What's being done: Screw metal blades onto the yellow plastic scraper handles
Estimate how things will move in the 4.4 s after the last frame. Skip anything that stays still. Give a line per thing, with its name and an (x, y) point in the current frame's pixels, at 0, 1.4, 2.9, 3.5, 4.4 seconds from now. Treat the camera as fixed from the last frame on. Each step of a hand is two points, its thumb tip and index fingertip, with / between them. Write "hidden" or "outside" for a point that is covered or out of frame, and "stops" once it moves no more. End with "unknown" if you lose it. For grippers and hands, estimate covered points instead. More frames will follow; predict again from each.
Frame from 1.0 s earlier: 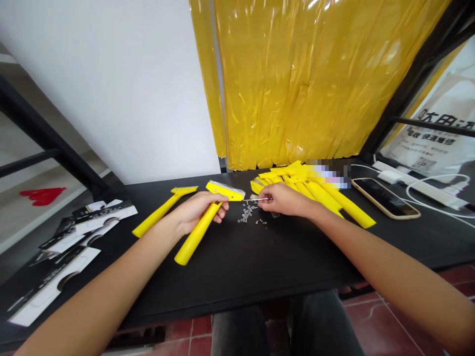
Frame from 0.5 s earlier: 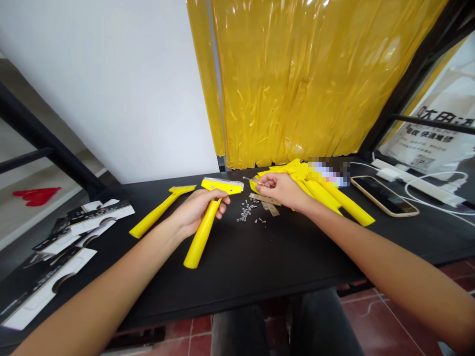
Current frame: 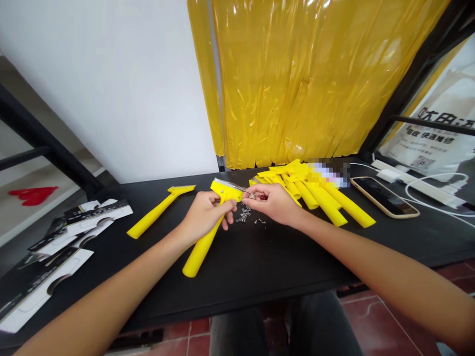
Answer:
small thin screwdriver: (246, 192) (254, 174) (254, 189) stops
right hand: (244, 201)/(246, 201) (257, 180)/(250, 184) (253, 186)/(257, 184) (255, 188)/(262, 184) (257, 191)/(260, 186)

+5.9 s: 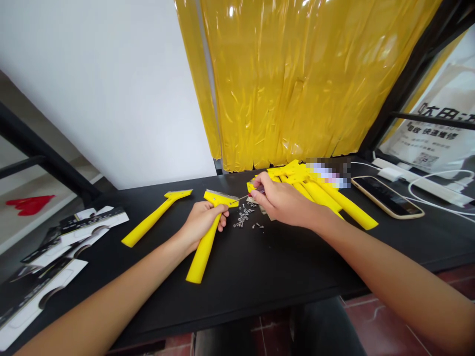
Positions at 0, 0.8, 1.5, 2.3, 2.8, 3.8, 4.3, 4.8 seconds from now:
yellow scraper with metal blade: (209, 233) (208, 233) (207, 231) (202, 226) (197, 217) (183, 218) (171, 214) (164, 221)
small thin screwdriver: (251, 194) (250, 197) (249, 195) (247, 194) (240, 193) (265, 173) (274, 180) (268, 182)
yellow plastic scraper handle: hidden hidden hidden hidden hidden hidden (282, 195) (237, 217)
left hand: (230, 208)/(229, 216) (230, 206)/(225, 215) (229, 206)/(224, 216) (222, 200)/(215, 211) (216, 195)/(209, 210) (208, 198)/(200, 189) (191, 203)/(186, 199) (229, 193)/(243, 202)
right hand: (252, 194)/(255, 191) (251, 195)/(258, 196) (253, 192)/(257, 196) (249, 191)/(262, 206) (244, 199)/(251, 207) (266, 182)/(269, 183) (273, 188)/(281, 192) (231, 210)/(235, 223)

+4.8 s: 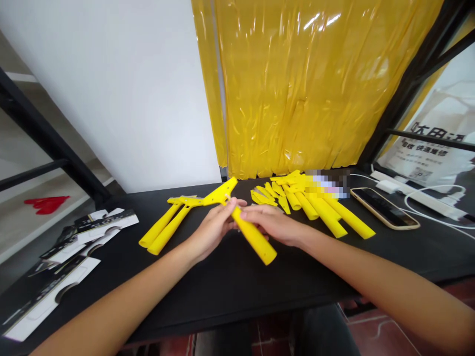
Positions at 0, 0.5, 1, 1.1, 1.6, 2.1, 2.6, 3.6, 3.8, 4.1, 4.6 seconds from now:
small thin screwdriver: (271, 189) (265, 191) (266, 197) (267, 198) (266, 195) (267, 201) (256, 203) (247, 213) (245, 216) (255, 196) (266, 193)
yellow plastic scraper handle: (243, 222) (210, 227) (211, 237) (211, 237) (211, 236) (210, 239) (212, 240) (210, 247) (207, 251) stops
metal scraper blade: hidden hidden hidden hidden hidden (264, 208) (249, 211) (246, 221) (244, 224) stops
left hand: (237, 198)/(249, 207) (226, 192)/(224, 205) (241, 213)/(234, 225) (241, 215)/(234, 226) (241, 215)/(233, 227) (244, 223)/(235, 230) (244, 222)/(240, 230) (248, 230)/(250, 236) (249, 229)/(250, 239) (247, 228)/(241, 244) (248, 230)/(239, 246)
right hand: (239, 214)/(242, 227) (264, 197)/(267, 202) (266, 210)/(272, 209) (266, 210)/(275, 209) (270, 204)/(270, 203) (273, 211)/(276, 211) (248, 213)/(253, 216) (245, 224)/(253, 225) (243, 227)/(250, 229) (255, 201)/(257, 209) (270, 202)/(274, 199)

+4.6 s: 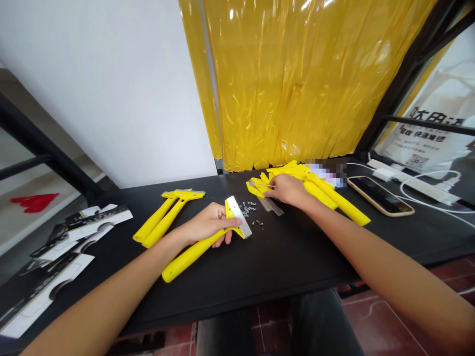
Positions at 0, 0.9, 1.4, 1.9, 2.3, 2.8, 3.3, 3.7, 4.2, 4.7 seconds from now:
small thin screwdriver: (263, 185) (245, 200) (243, 199) (243, 201) (245, 202) (245, 198) stops
yellow plastic scraper handle: (203, 244) (201, 242) (202, 240) (206, 236) (207, 236) (204, 238) stops
metal scraper blade: (239, 217) (239, 217) (238, 215) (239, 208) (241, 205) (241, 208) stops
small yellow clamp plate: (266, 189) (238, 210) (236, 213) (236, 208) (236, 207) (236, 211) stops
left hand: (244, 222)/(235, 238) (239, 220)/(233, 232) (229, 224)/(228, 230) (240, 210)/(231, 224) (241, 210)/(231, 224) (240, 214)/(232, 224) (239, 217)/(233, 224) (239, 218)/(235, 223) (240, 216)/(233, 224) (240, 219)/(231, 228)
right hand: (266, 193)/(271, 191) (238, 215)/(243, 214) (236, 213)/(244, 214) (238, 208)/(242, 211) (236, 209)/(242, 209) (237, 213)/(247, 210) (240, 210)/(242, 211) (240, 205)/(243, 213) (235, 215)/(240, 211) (238, 215)/(242, 212)

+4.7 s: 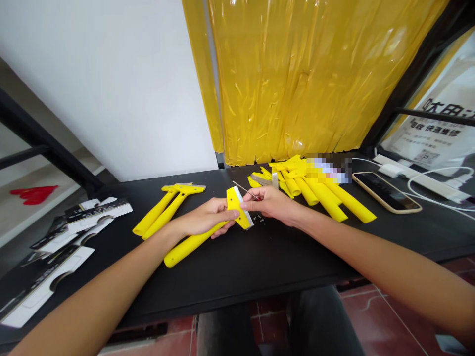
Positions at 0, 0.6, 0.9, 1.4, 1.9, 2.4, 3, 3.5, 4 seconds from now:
small thin screwdriver: (247, 192) (247, 192) (247, 192) (255, 191) (255, 200) (251, 197) (244, 201) stops
metal scraper blade: (243, 206) (243, 209) (242, 209) (235, 197) stops
small yellow clamp plate: (238, 209) (237, 211) (236, 210) (230, 199) stops
left hand: (241, 213)/(232, 222) (240, 216)/(235, 220) (240, 218)/(236, 219) (236, 203)/(227, 209) (236, 203)/(228, 209) (237, 205)/(228, 209) (240, 204)/(233, 209) stops
right hand: (239, 209)/(243, 207) (242, 208)/(243, 208) (238, 209)/(240, 210) (257, 198)/(254, 201) (252, 204)/(250, 205) (251, 204)/(249, 206) (240, 204)/(238, 205) stops

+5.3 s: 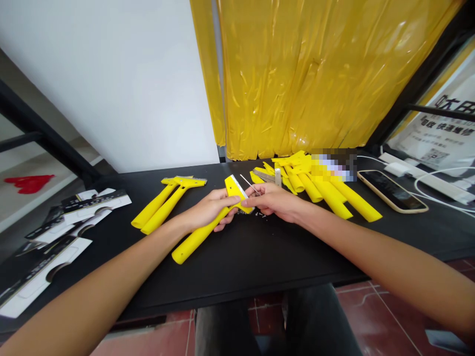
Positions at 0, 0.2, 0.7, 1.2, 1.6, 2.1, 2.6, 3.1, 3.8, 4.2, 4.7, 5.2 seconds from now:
small thin screwdriver: (252, 186) (252, 187) (250, 191) (249, 189) (251, 186) (262, 174) (261, 175) (266, 165) (264, 176) (275, 163) (270, 167) (267, 170)
yellow plastic scraper handle: (208, 225) (207, 225) (206, 226) (206, 226) (205, 225) (214, 202) (209, 208) (202, 199) (208, 209) (213, 214) (218, 225) (218, 222)
metal scraper blade: (241, 190) (242, 190) (243, 196) (245, 199) (245, 200) (253, 189) (252, 191) (221, 165) (237, 178) (247, 188) (261, 205) (257, 196)
small yellow clamp plate: (237, 194) (237, 194) (238, 198) (238, 202) (238, 202) (246, 190) (245, 191) hidden hidden hidden hidden hidden
left hand: (244, 198)/(235, 206) (244, 199)/(235, 206) (239, 200)/(237, 208) (240, 204)/(239, 213) (245, 201)/(240, 212) (239, 205)/(242, 187) (235, 202)/(243, 199) (222, 175)/(213, 174) (230, 183)/(225, 185) (239, 191)/(237, 193) (247, 204)/(248, 204) (245, 197)/(243, 202)
right hand: (239, 206)/(246, 199) (239, 208)/(246, 201) (238, 208)/(245, 206) (237, 213)/(246, 207) (238, 210)/(242, 207) (245, 195)/(254, 193) (245, 193)/(256, 195) (263, 171)/(266, 178) (261, 191)/(262, 192) (257, 179)/(251, 173) (251, 184)/(248, 182) (248, 189)/(246, 186)

